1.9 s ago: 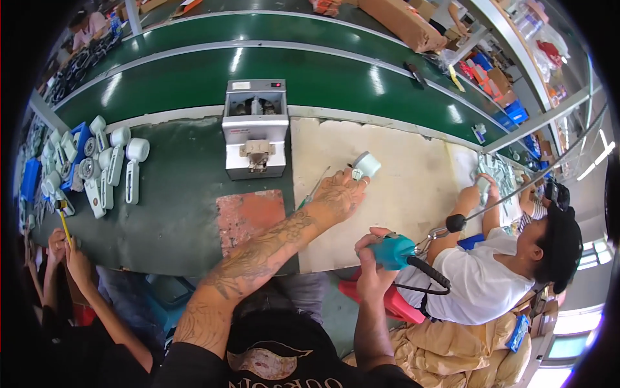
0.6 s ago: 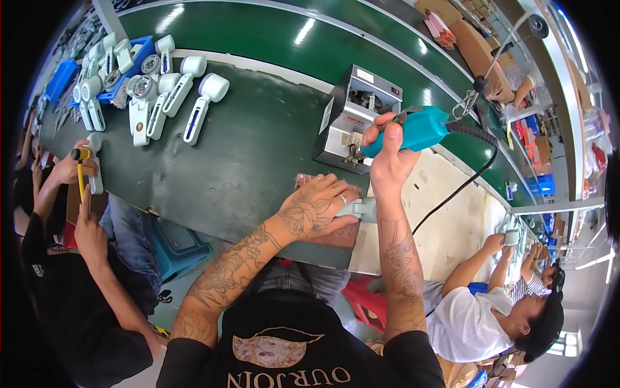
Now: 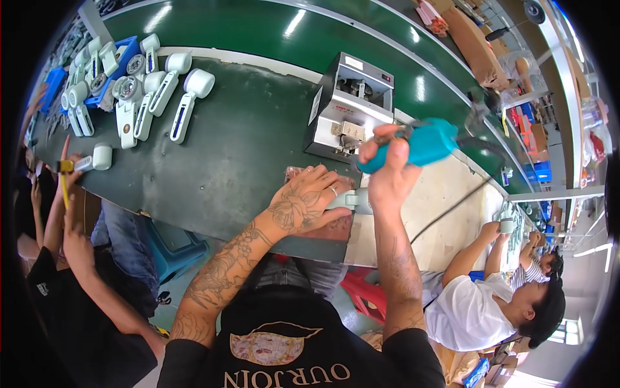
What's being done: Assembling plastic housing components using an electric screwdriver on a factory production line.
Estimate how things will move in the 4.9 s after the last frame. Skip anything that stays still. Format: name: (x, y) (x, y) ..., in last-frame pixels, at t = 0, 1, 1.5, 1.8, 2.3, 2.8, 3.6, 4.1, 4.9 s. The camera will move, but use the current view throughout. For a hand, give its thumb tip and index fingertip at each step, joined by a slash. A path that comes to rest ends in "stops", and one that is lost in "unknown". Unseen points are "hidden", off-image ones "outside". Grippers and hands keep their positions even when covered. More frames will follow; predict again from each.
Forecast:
teal electric screwdriver: (417, 145) (414, 172) (405, 125) (399, 129) (424, 197) (416, 192) (437, 266) (431, 268) (438, 287)
pale green handheld fan housing: (345, 201) (343, 201) (343, 200) (343, 201) (346, 199) (347, 200) (321, 200) (222, 137) (213, 127)
pale green handheld fan housing: hidden hidden hidden hidden (429, 217) (429, 217) (429, 217) (429, 217) (418, 189)
left hand: (345, 212)/(345, 184) (345, 214)/(346, 185) (347, 210)/(346, 182) (345, 210)/(344, 183) (342, 203)/(341, 186) (342, 204)/(346, 183) (301, 210)/(301, 192) (218, 151)/(210, 140) (426, 223)/(425, 204)
right hand: (395, 138)/(380, 131) (401, 168)/(383, 168) (385, 117)/(373, 113) (385, 123)/(372, 125) (411, 196)/(392, 177) (401, 193)/(384, 187) (443, 282)/(415, 247) (430, 284)/(410, 250) (435, 298)/(420, 266)

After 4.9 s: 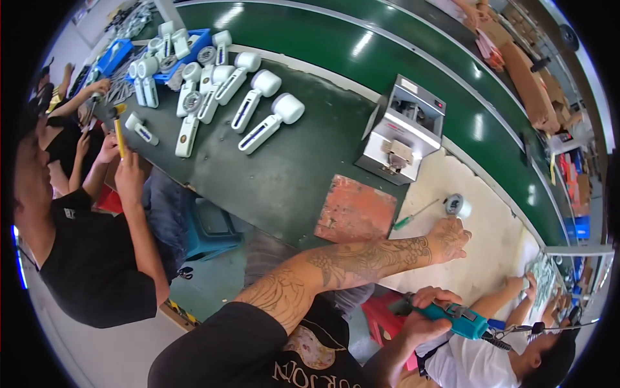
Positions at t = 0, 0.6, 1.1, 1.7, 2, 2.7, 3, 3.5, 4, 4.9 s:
teal electric screwdriver: (453, 317) (450, 276) (470, 194) (443, 144) (463, 183) (447, 186) (446, 174) (442, 146) (452, 204) (444, 207)
pale green handheld fan housing: (454, 218) (383, 214) (382, 215) (381, 210) stops
left hand: (457, 255)/(459, 236) (372, 224)/(379, 211) (378, 218)/(383, 202) (380, 221)/(385, 197) (382, 221)/(388, 197) (380, 220)/(385, 197) (380, 219)/(385, 197) (376, 213)/(383, 197) (375, 210)/(383, 196) (373, 215)/(383, 196)
right hand: (447, 328)/(441, 293) (450, 290)/(432, 253) (467, 197)/(443, 165) (426, 131)/(414, 133) (444, 169)/(430, 161) (428, 175)/(417, 180) (431, 161)/(419, 163) (423, 133)/(414, 136) (434, 195)/(425, 185) (426, 201)/(414, 196)

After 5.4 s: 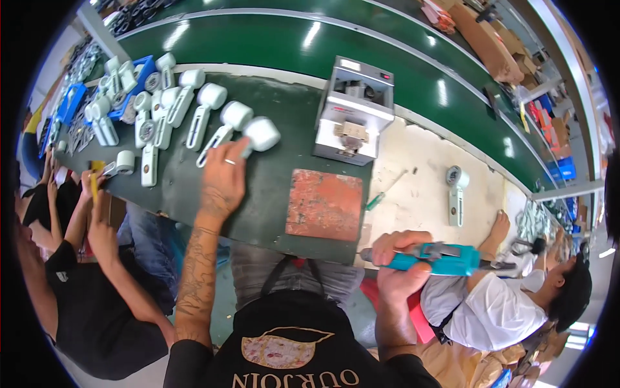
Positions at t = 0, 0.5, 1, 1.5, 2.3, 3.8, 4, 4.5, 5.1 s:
teal electric screwdriver: (431, 259) (441, 280) (444, 283) (452, 228) (393, 122) (393, 117) (393, 123) (420, 179) (413, 182)
pale green handheld fan housing: (247, 147) (219, 135) stops
pale green handheld fan housing: (456, 194) (456, 194) (446, 183) (356, 205) (350, 198) (352, 198) (347, 198) (352, 196) (353, 197)
left hand: (240, 160)/(245, 139) (447, 208)/(445, 187) (444, 196)/(446, 179) (352, 207)/(354, 192) (351, 209)/(352, 184) (349, 205)/(354, 183) (345, 204)/(350, 184) (344, 202)/(352, 182) (345, 203)/(355, 184)
right hand: (427, 276)/(402, 240) (427, 291)/(412, 260) (432, 291)/(422, 262) (446, 236)/(418, 203) (369, 117)/(363, 121) (370, 109)/(365, 110) (369, 114)/(362, 119) (398, 172)/(389, 165) (392, 180)/(384, 179)

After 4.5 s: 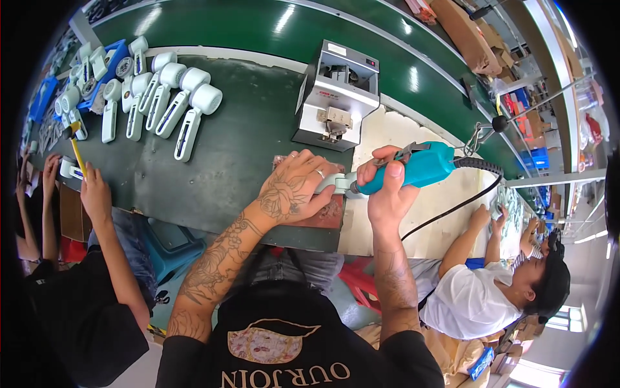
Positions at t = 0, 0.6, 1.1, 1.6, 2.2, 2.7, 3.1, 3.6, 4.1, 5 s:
teal electric screwdriver: (412, 168) (404, 170) (449, 227) (424, 172) (402, 141) (397, 148) (386, 148) (388, 145) (400, 156) (392, 163)
pale green handheld fan housing: (337, 182) (338, 184) (325, 200) (208, 103) stops
left hand: (329, 189)/(337, 169) (330, 190)/(340, 171) (308, 211)/(315, 198) (202, 122)/(204, 102) (201, 126)/(194, 109) stops
right hand: (391, 160)/(379, 152) (384, 168)/(373, 166) (467, 234)/(434, 207) (417, 162)/(405, 155) (379, 133)/(386, 124) (369, 145)/(377, 137) (363, 146)/(371, 137) (367, 144)/(373, 134) (379, 151)/(384, 138) (363, 155)/(377, 139)

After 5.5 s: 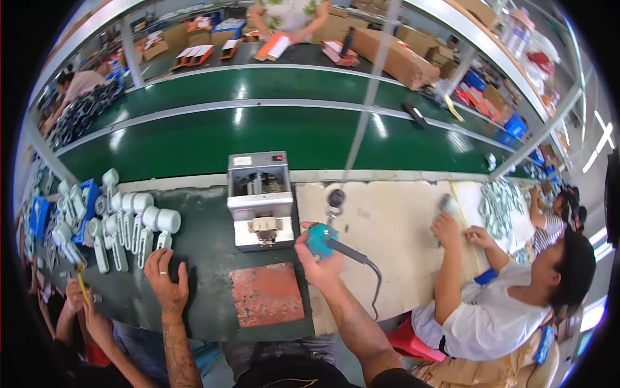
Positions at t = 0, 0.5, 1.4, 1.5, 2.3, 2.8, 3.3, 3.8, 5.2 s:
teal electric screwdriver: (321, 241) (348, 252) (391, 304) (388, 303) (311, 214) (286, 202) (320, 237) (318, 241) (329, 259)
pale green handheld fan housing: (448, 214) (448, 214) (335, 269) (325, 273) (280, 292) (279, 285) stops
left hand: (180, 267)/(170, 253) (248, 283)/(247, 268) (331, 270)/(330, 252) (322, 277)/(319, 262) (293, 289)/(290, 276) (295, 290)/(289, 268) (293, 291)/(285, 267) (294, 290)/(286, 267) (285, 287)/(286, 266)
right hand: (295, 245)/(306, 227) (321, 259)/(327, 240) (358, 307)/(366, 284) (356, 309)/(362, 284) (289, 218)/(281, 200) (261, 207)/(263, 206) (299, 244)/(295, 231) (294, 248)/(295, 242) (312, 266)/(303, 248)

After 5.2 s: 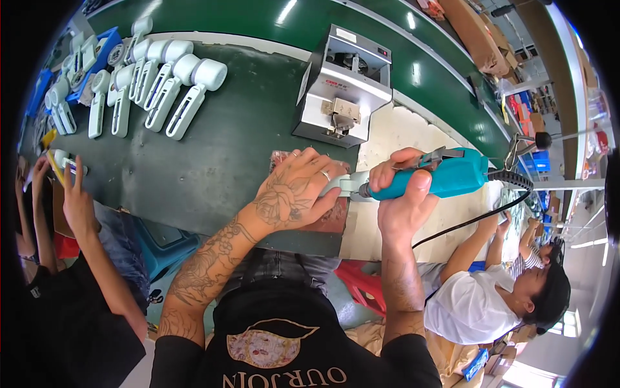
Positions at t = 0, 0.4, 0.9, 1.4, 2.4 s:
teal electric screwdriver: (433, 177) (421, 176) (424, 185) (459, 252) (446, 213)
pale green handheld fan housing: (342, 185) (341, 188) (344, 195) (293, 176) (197, 123)
left hand: (333, 194)/(341, 170) (332, 194)/(342, 171) (334, 207)/(343, 185) (273, 192)/(271, 171) (281, 232)/(301, 171)
right hand: (425, 177)/(394, 155) (403, 176)/(381, 166) (418, 196)/(388, 176) (476, 269)/(446, 232) (449, 218)/(421, 187)

